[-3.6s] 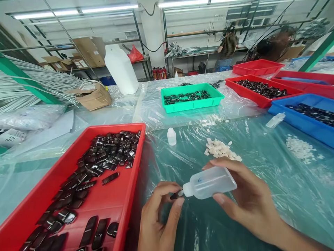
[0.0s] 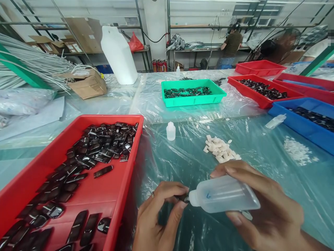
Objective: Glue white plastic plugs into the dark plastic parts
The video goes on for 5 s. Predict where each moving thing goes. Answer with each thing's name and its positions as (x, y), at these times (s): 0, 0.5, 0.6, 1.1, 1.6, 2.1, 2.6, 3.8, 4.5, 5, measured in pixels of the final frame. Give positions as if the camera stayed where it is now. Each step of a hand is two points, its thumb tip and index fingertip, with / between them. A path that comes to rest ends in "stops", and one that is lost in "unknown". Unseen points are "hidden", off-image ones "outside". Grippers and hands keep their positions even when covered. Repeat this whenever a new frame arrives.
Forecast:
translucent glue squeeze bottle: (224, 195) (225, 194) (225, 195) (228, 194) (227, 196) (231, 173) (226, 178) hidden (221, 149) (186, 177)
left hand: (181, 200)/(187, 195) (180, 200)/(187, 195) (180, 199)/(187, 194) (180, 199)/(187, 194) (182, 201)/(188, 195) (178, 194)/(186, 188) (187, 197)/(187, 191) stops
right hand: (230, 202)/(225, 172) (229, 201)/(227, 171) (229, 202)/(227, 171) (234, 204)/(230, 173) (235, 205)/(229, 173) (237, 174)/(233, 147) (227, 185)/(227, 154) unknown

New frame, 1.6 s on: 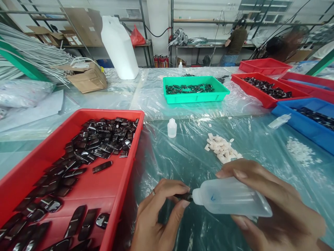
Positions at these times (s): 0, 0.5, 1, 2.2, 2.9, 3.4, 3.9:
translucent glue squeeze bottle: (231, 197) (236, 172) (231, 178) hidden (225, 147) (186, 175) (186, 175)
dark plastic part: (184, 197) (178, 191) (181, 194) (181, 196) (184, 197) hidden hidden
left hand: (182, 199)/(189, 194) (179, 192)/(187, 186) (188, 195)/(188, 189) (185, 198)/(187, 198) (186, 197)/(187, 197) unknown
right hand: (238, 205)/(236, 173) (242, 174)/(240, 145) (231, 185)/(233, 152) unknown

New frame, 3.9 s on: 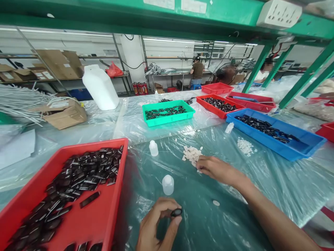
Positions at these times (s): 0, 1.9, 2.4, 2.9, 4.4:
dark plastic part: hidden hidden hidden (180, 222) (177, 228)
small white plastic plug: hidden hidden hidden (199, 215) (184, 221)
right hand: (196, 173)/(199, 174) (243, 154)/(242, 150) (241, 165)/(240, 160) (203, 215)/(197, 216) (195, 231)/(184, 223)

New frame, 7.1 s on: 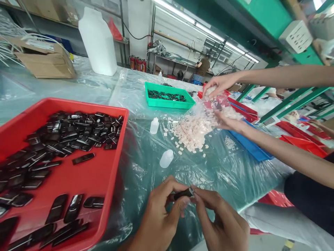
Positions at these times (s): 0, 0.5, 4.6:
translucent glue squeeze bottle: (166, 159) (166, 159) (170, 166)
left hand: (188, 194)/(191, 197) (186, 194)/(189, 198) (62, 187)/(41, 206)
right hand: (199, 199)/(194, 194) (195, 200)/(186, 192) (174, 169)/(167, 157)

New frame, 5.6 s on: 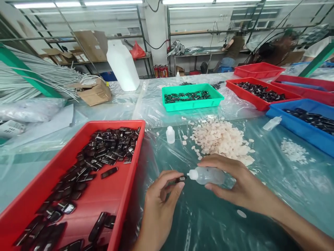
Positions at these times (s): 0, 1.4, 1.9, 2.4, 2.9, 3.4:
translucent glue squeeze bottle: (211, 176) (222, 190) (222, 191) (221, 192) (224, 192) (225, 190)
dark plastic part: (180, 179) (189, 189) (190, 190) stops
left hand: (184, 182)/(185, 178) (186, 192)/(193, 187) (187, 193)/(195, 188) (188, 192)/(195, 187) (187, 194)/(194, 187) (188, 195)/(194, 189)
right hand: (207, 183)/(197, 168) (220, 195)/(211, 184) unknown

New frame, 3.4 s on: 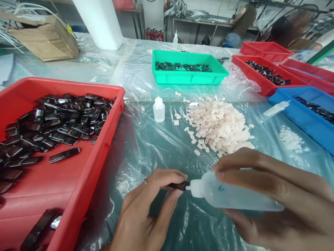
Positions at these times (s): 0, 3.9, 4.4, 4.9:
translucent glue squeeze bottle: (235, 191) hidden (192, 158) (180, 163)
dark plastic part: (180, 185) (178, 188) (200, 235) outside
left hand: (176, 189)/(186, 183) (182, 192)/(183, 189) (209, 237)/(198, 236) unknown

